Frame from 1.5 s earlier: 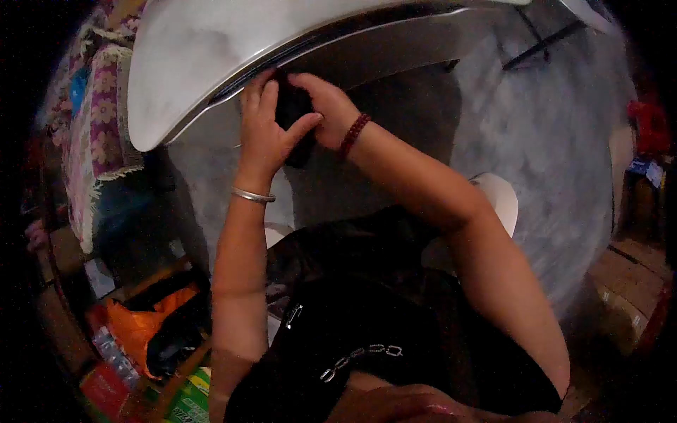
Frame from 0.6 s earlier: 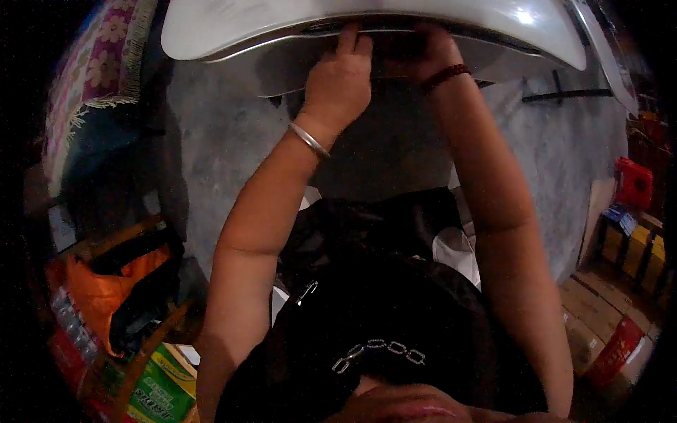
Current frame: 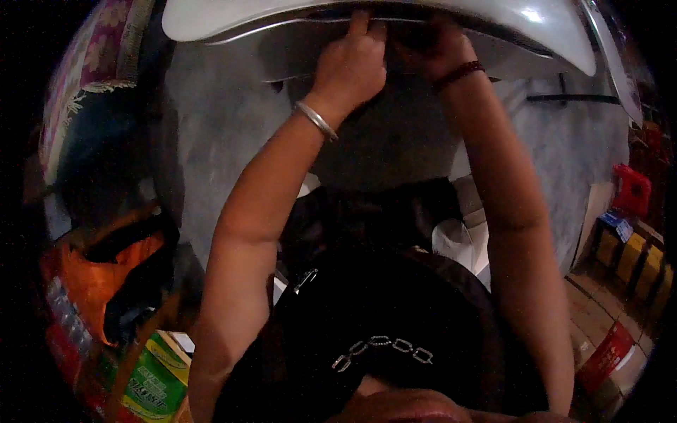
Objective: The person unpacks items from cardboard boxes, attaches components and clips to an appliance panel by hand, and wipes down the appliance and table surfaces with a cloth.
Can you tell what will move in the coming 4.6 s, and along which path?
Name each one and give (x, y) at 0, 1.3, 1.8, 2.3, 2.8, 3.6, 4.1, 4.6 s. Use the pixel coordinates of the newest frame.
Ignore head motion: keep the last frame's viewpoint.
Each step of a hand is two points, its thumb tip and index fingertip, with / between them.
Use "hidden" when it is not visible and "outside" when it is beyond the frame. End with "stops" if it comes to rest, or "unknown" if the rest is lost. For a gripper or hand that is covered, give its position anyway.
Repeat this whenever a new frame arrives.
dark grey and pink cloth: (396, 66) (372, 62) (374, 61) (354, 72) (349, 75) (332, 56) (326, 62) (327, 67)
wooden drawer with white front: (397, 48) (383, 30) (380, 27) (372, 27) (373, 27) (387, 22) stops
left hand: (376, 54)/(374, 29) (354, 38)/(352, 5) (349, 33)/(344, 22) (339, 31)/(332, 26) (331, 30)/(334, 4) (309, 23)/outside (326, 23)/outside (322, 26)/outside
right hand: (433, 18)/(406, 11) (403, 23)/(403, 6) (396, 19)/outside (382, 23)/(384, 4) (410, 14)/(410, 1) (432, 9)/outside (432, 18)/outside (434, 19)/(438, 1)

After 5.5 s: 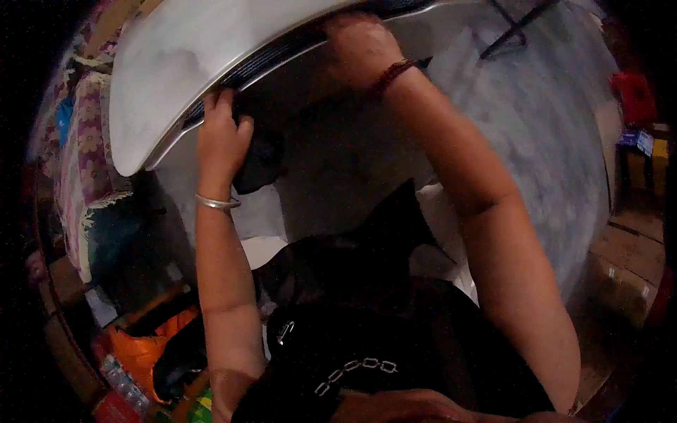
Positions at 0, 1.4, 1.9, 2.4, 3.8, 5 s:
dark grey and pink cloth: (259, 159) (327, 222) (332, 236) (334, 251) (334, 248) (343, 251)
wooden drawer with white front: (296, 82) (317, 150) (315, 148) (316, 148) (329, 154) (329, 153)
small dark screw-like piece: hidden (347, 111) (333, 123) (304, 139) (376, 120) hidden
left hand: (241, 114)/(227, 91) (306, 216)/(305, 202) (312, 226)/(305, 222) (316, 229)/(309, 228) (310, 235)/(306, 232) (315, 233)/(311, 230)
right hand: (336, 64)/(345, 50) (362, 138)/(371, 119) (334, 124)/(333, 116) (308, 138)/(300, 134) (332, 96)/(317, 93) (360, 150)/(356, 144)

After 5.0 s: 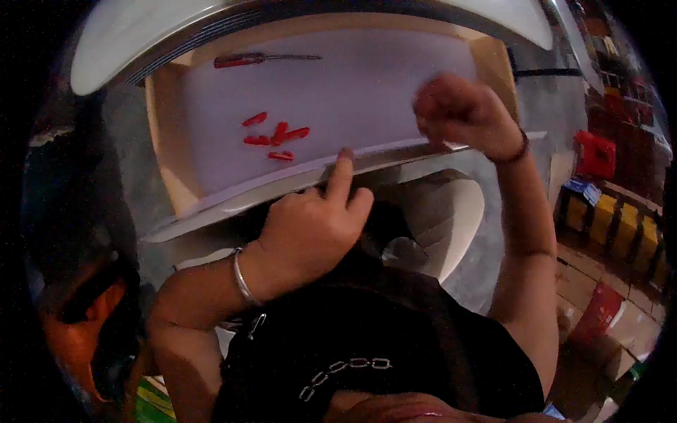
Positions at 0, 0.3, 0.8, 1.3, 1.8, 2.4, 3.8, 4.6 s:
dark grey and pink cloth: (381, 227) (378, 224) (372, 226) (319, 231) (328, 205) (312, 164) (438, 39) (428, 61)
wooden drawer with white front: (333, 116) (331, 113) (328, 102) (305, 67) (305, 53) (304, 30) stops
left hand: (348, 202)/(343, 198) (349, 209)/(348, 197) (349, 191)/(353, 177) (331, 175)/(342, 160) (338, 155)/(350, 140) (315, 107)/(303, 102) outside outside
right hand: (433, 128)/(430, 121) (415, 212)/(402, 206) (391, 170)/(380, 158) (355, 70)/(343, 56) (348, 47)/(339, 38) (310, 78)/(310, 73) (474, 52)/(478, 66) (419, 58)/(418, 63)

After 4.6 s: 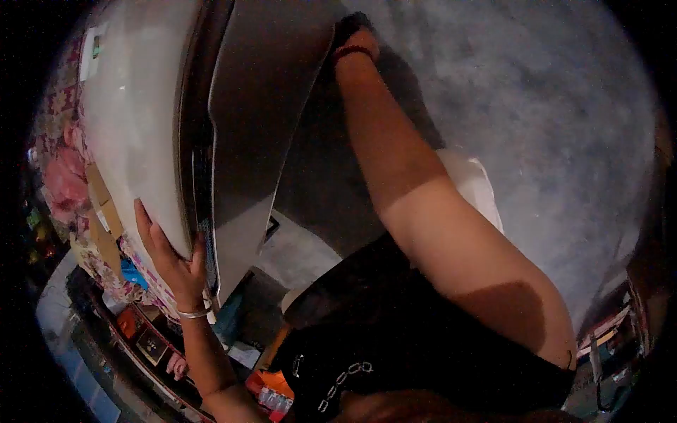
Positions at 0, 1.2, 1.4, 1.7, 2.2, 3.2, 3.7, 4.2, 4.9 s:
dark grey and pink cloth: (351, 27) (339, 24) (341, 31) (348, 41) (299, 119) (276, 264) (289, 215) (273, 232) (295, 284)
left hand: (195, 229)/(149, 210) (192, 229)/(154, 208) (192, 228)/(153, 208) (191, 228)/(152, 204) (181, 218)/(145, 204) (259, 273)/(259, 260) (257, 212)/(259, 204) (268, 229)/(264, 221) (278, 288)/(278, 280)
right hand: (338, 40)/(349, 39) (335, 28)/(344, 25) (337, 34)/(343, 30) (353, 39)/(365, 36) (286, 121)/(289, 105) (235, 311)/(223, 311) (198, 300)/(192, 294) (205, 296)/(199, 287) (251, 294)/(238, 297)

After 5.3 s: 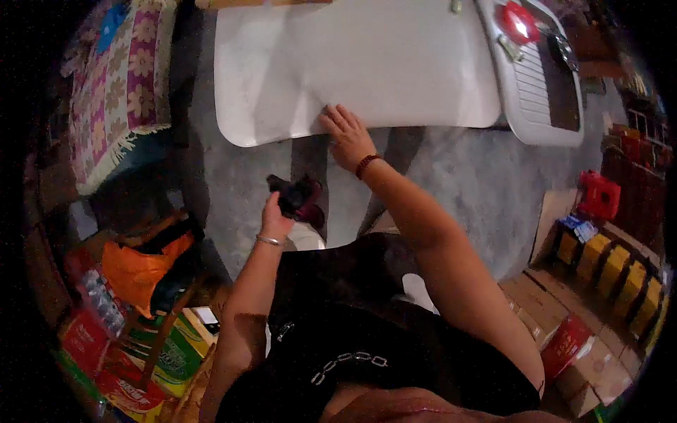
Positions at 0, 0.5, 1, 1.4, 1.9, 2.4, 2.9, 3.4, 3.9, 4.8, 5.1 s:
dark grey and pink cloth: (297, 198) (265, 213) (98, 162) (58, 124) (89, 63) outside outside outside outside outside outside
left hand: (276, 190)/(287, 186) (224, 222)/(238, 209) (56, 193)/(54, 166) unknown
right hand: (330, 139)/(324, 117) (268, 285)/(273, 263) (94, 338)/(87, 308) unknown

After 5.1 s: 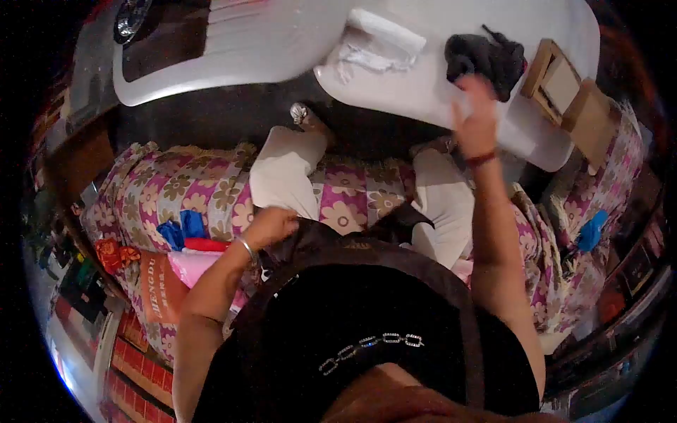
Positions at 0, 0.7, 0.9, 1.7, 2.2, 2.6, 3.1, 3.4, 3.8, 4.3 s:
dark grey and pink cloth: (484, 61) (467, 154) (446, 153) (506, 133) (493, 135) (451, 124) (484, 136) (478, 135) (490, 129) (492, 138)
left hand: (294, 225)/(290, 221) (344, 219)/(342, 209) (369, 209)/(369, 196) (478, 137)/(491, 124) (479, 141)/(496, 129) (477, 137)/(492, 124) (478, 137)/(505, 133) (480, 140)/(502, 131) (483, 139)/(499, 128) (483, 138)/(492, 123)
right hand: (455, 99)/(460, 84) (473, 155)/(480, 147) (457, 154)/(459, 149) (519, 144)/(519, 141) (505, 135)/(506, 135) (469, 119)/(473, 119) (507, 135)/(508, 136) (489, 129)/(492, 130) (487, 125)/(494, 129) (489, 135)/(497, 138)

